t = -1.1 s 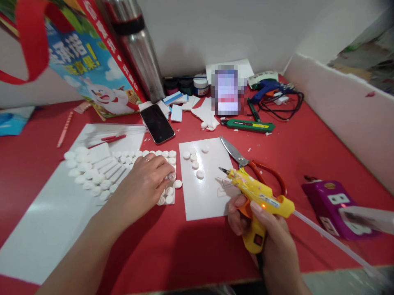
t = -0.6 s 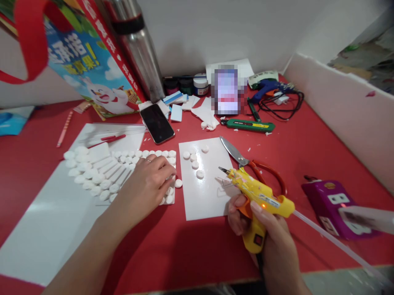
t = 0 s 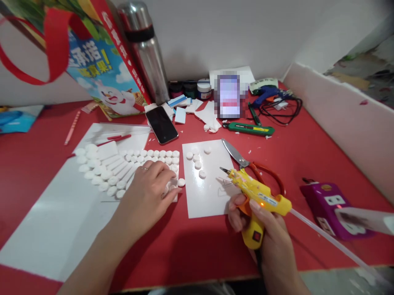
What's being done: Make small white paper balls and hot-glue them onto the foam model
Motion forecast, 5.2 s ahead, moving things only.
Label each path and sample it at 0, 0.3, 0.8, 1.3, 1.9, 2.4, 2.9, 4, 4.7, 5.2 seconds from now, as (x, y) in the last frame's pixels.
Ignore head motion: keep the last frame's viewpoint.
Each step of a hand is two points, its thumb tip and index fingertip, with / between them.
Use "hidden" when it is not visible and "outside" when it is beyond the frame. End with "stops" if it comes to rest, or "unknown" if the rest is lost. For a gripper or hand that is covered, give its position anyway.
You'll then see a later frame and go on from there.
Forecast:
white foam model covered with paper balls: (126, 172) (126, 172) (126, 172) (130, 175) (130, 174) (126, 178) (126, 182) (138, 175) (144, 176) (144, 175)
small white paper ball: (182, 182) (182, 181) (196, 192) (204, 202) stops
left hand: (175, 184)/(175, 182) (179, 183)/(181, 184) (192, 193)/(195, 192) (169, 208)/(167, 195) (166, 211)/(170, 203) (150, 226)/(158, 216) (123, 245)/(144, 242) (131, 211)/(97, 179) (155, 218)/(156, 212) (152, 217)/(159, 217)

